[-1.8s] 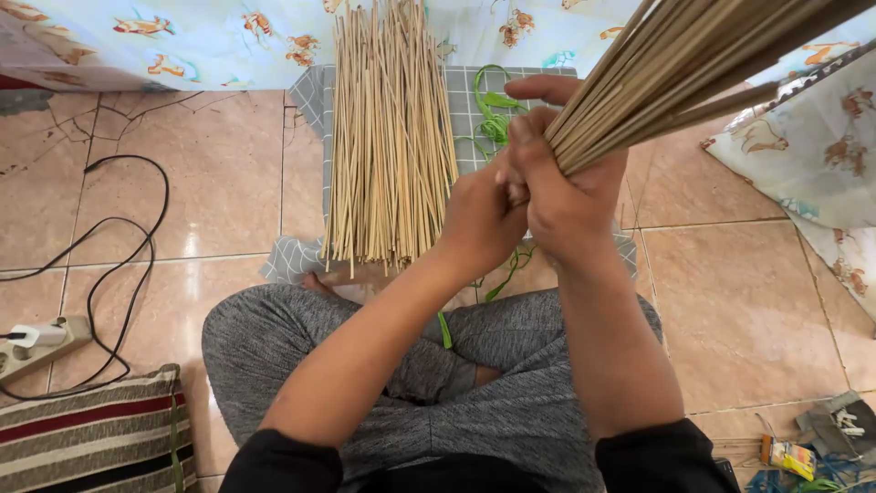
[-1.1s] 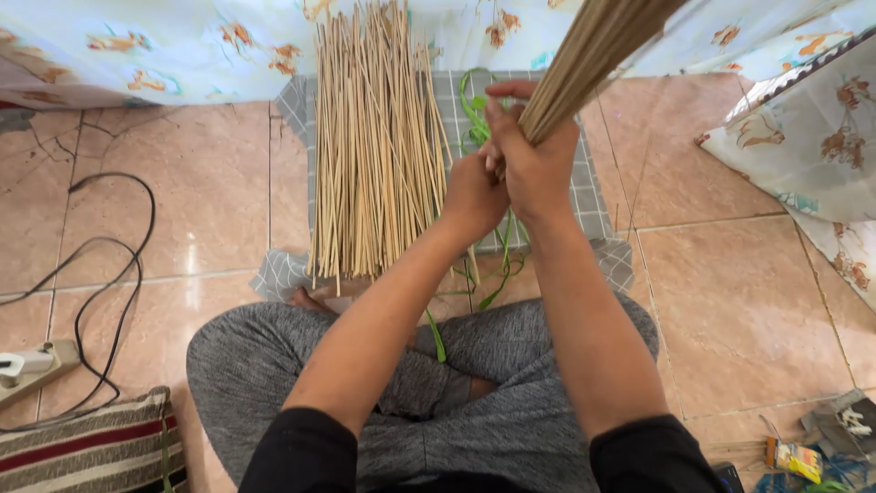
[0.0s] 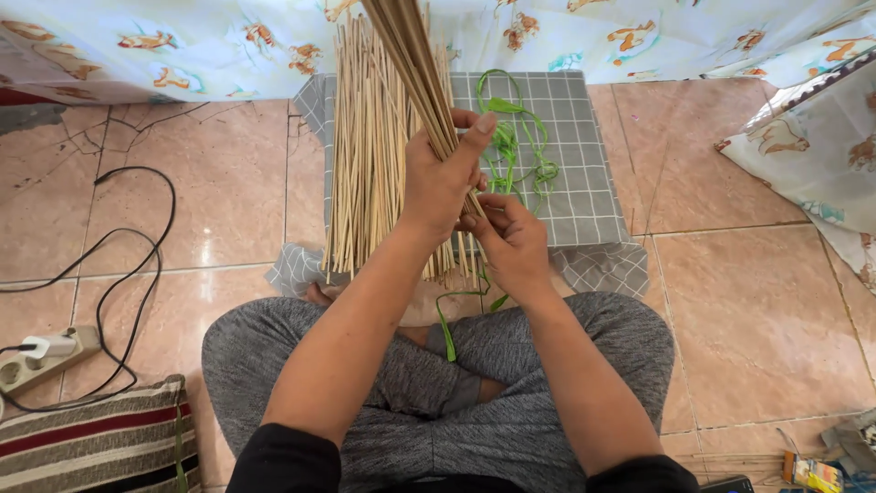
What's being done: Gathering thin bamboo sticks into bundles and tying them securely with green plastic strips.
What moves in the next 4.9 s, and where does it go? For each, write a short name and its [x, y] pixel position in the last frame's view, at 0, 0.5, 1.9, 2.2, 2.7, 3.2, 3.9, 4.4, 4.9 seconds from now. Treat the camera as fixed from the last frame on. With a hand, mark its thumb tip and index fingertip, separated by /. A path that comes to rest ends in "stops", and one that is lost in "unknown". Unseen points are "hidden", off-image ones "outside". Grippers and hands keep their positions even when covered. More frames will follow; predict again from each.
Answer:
large bundle of bamboo sticks: [422, 89] [427, 98] [441, 133] [428, 128] [420, 112] [420, 111] [416, 116] [424, 114] [413, 104]
small bunch of bamboo sticks: hidden hidden [462, 173] [468, 155] [465, 147] [489, 149] [552, 170] [482, 147] [462, 111]
left hand: [484, 121]/[482, 131] [494, 150]/[486, 184] [458, 213]/[456, 245] [449, 204]/[452, 236] [439, 199]/[449, 230] [442, 205]/[447, 229] [437, 204]/[434, 233] [455, 201]/[471, 231] [468, 210]/[483, 205]
right hand: [466, 217]/[472, 199] [451, 244]/[450, 207] [468, 219]/[477, 178] [481, 206]/[484, 179] [478, 207]/[484, 180] [514, 223]/[499, 206] [587, 247]/[566, 228] [498, 233]/[482, 213] [480, 223]/[479, 184]

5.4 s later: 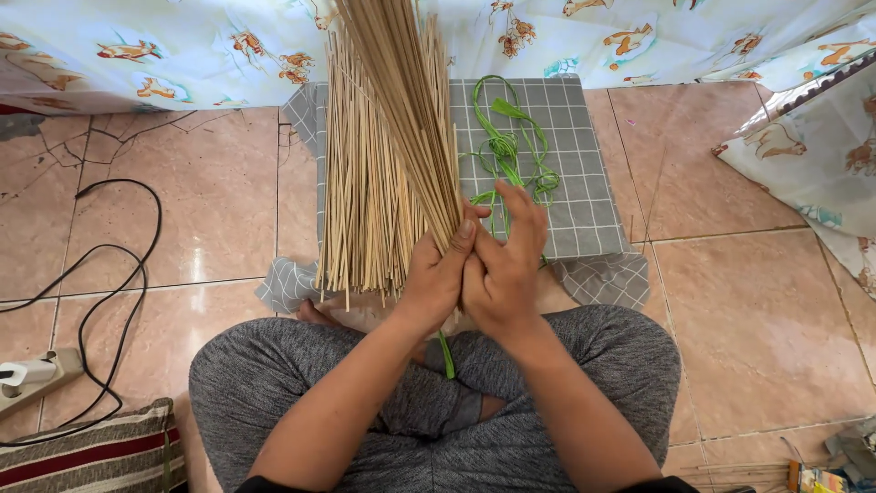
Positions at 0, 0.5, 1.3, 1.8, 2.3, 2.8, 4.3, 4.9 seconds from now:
large bundle of bamboo sticks: [412, 130] [615, 128] [611, 120] [496, 105] [321, 124] [341, 111] [464, 147] [606, 148]
left hand: [469, 218]/[488, 211] [526, 249]/[514, 253] [527, 226]/[512, 242] [522, 187]/[523, 207] [397, 192]/[417, 219] [379, 187]/[389, 176] [490, 252]/[484, 283] [513, 318]/[518, 297]
right hand: [474, 232]/[457, 215] [484, 218]/[486, 183] [499, 181]/[519, 155] [598, 176]/[608, 113] [445, 232]/[447, 214] [551, 199]/[542, 198] [484, 215]/[480, 217] [470, 274]/[479, 177]

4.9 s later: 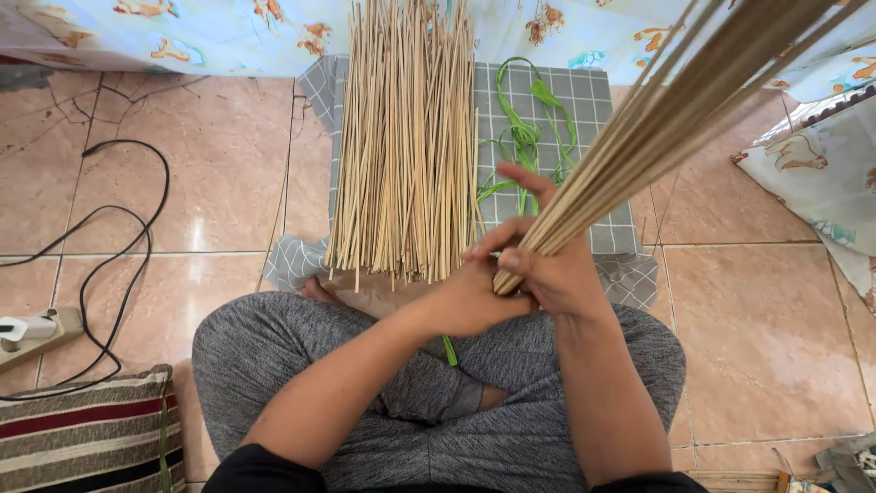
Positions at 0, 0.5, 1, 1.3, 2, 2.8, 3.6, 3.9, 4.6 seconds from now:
large bundle of bamboo sticks: [643, 137] [718, 179] [655, 137] [670, 132] [647, 172] [637, 181] [667, 165] [679, 134] [689, 132]
single thin bamboo stick: [278, 212] [278, 212] [278, 212] [278, 212] [278, 206] [289, 197] [244, 197] [175, 191] [516, 185]
left hand: [528, 306]/[532, 286] [328, 197]/[328, 127] [254, 229]/[246, 220] [267, 250]/[255, 239] [275, 240]/[266, 231] [275, 227]/[270, 231] [220, 204]/[221, 202] [175, 155]/[185, 138] [511, 185]/[508, 180]
right hand: [492, 259]/[506, 159] [585, 170]/[593, 154] [508, 177]/[523, 162] [515, 168]/[526, 157] [518, 178]/[527, 168] [516, 178]/[526, 168] [524, 177]/[531, 169] stops

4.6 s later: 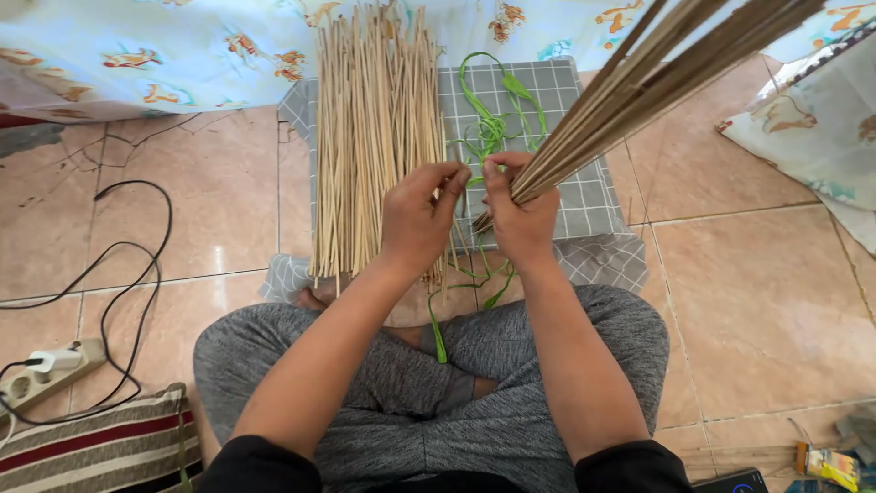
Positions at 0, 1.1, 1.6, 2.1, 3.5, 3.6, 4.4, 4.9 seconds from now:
large bundle of bamboo sticks: [630, 103] [626, 114] [658, 140] [586, 100] [561, 131] [570, 123] [561, 114] [544, 115]
single thin bamboo stick: [458, 171] [533, 155] hidden hidden hidden hidden hidden hidden
left hand: [467, 174]/[465, 170] [482, 208]/[495, 205] [521, 231]/[497, 231] [512, 207]/[493, 221] [496, 297]/[489, 287] [476, 304]/[467, 250] [342, 195]/[327, 192] [332, 200]/[330, 198]
right hand: [488, 164]/[489, 160] [525, 160]/[496, 158] [482, 177]/[497, 155] [469, 158]/[479, 148] [455, 227]/[450, 224] [485, 206]/[479, 192] stops

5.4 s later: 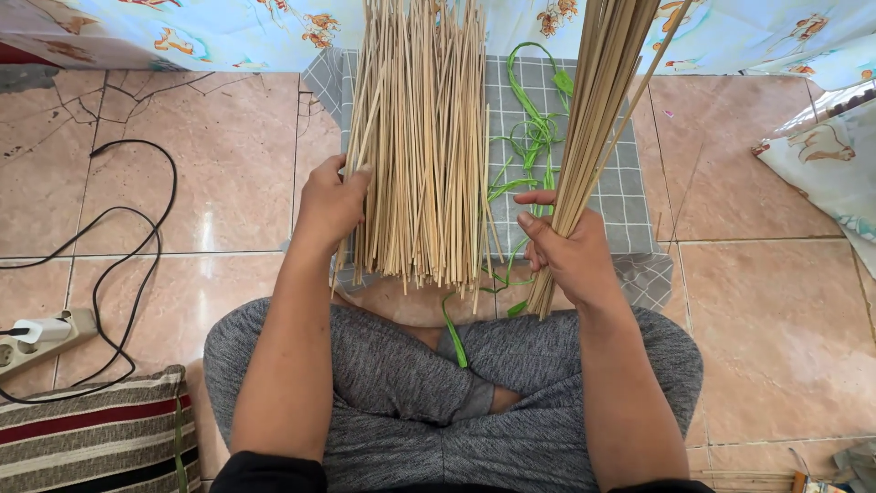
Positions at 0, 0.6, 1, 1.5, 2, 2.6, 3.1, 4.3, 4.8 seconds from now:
large bundle of bamboo sticks: [591, 123] [590, 130] [671, 121] [646, 119] [629, 118] [622, 116] [673, 128] [671, 75] [650, 86]
small bunch of bamboo sticks: [357, 148] [323, 133] [368, 119] [536, 114] [577, 104] hidden hidden hidden hidden
left hand: [360, 171]/[347, 162] [321, 179]/[333, 194] [426, 185]/[471, 192] [543, 167]/[547, 178] [540, 180]/[549, 153] [539, 209]/[561, 144] [547, 223]/[548, 206] [559, 218]/[538, 234] [554, 208]/[538, 220]
right hand: [520, 217]/[518, 200] [522, 214]/[519, 198] [562, 163]/[549, 160] [548, 150]/[535, 143] [537, 153]/[533, 158] [562, 143]/[548, 156] [540, 175]/[576, 126] [536, 152]/[547, 133] [532, 158]/[543, 152]

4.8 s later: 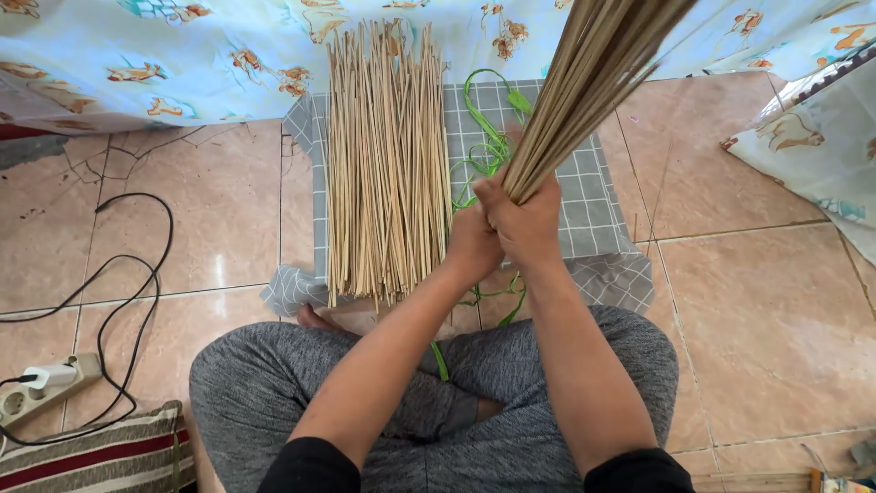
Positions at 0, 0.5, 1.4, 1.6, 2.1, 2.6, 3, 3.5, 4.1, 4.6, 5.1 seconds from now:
large bundle of bamboo sticks: [575, 96] [291, 134] [429, 153] [433, 149] [412, 146] [421, 160] [414, 142] [352, 146] [239, 168] [309, 153] [300, 137]
green plastic strip: [472, 192] [472, 192] [504, 194] [519, 185] [562, 186] [498, 218] [489, 213] [516, 227] [461, 297] [534, 251] [546, 258]
left hand: [516, 214]/[505, 227] [383, 211]/[388, 256] [480, 246]/[481, 242] [479, 250]/[482, 261] [456, 245]/[473, 265] [460, 232]/[465, 253] [450, 229]/[460, 247] [426, 214]/[449, 215] [396, 211]/[448, 198] [462, 236]/[469, 203] [416, 253]/[302, 214]
right hand: [476, 171]/[488, 164] [567, 184]/[564, 174] [522, 191]/[521, 188] [553, 171]/[548, 166] [675, 155]/[678, 151] [514, 227]/[509, 227] [574, 222]/[561, 187] [538, 214]/[533, 182] [458, 265]/[445, 247] [438, 286]/[456, 290] [446, 258]/[462, 259]

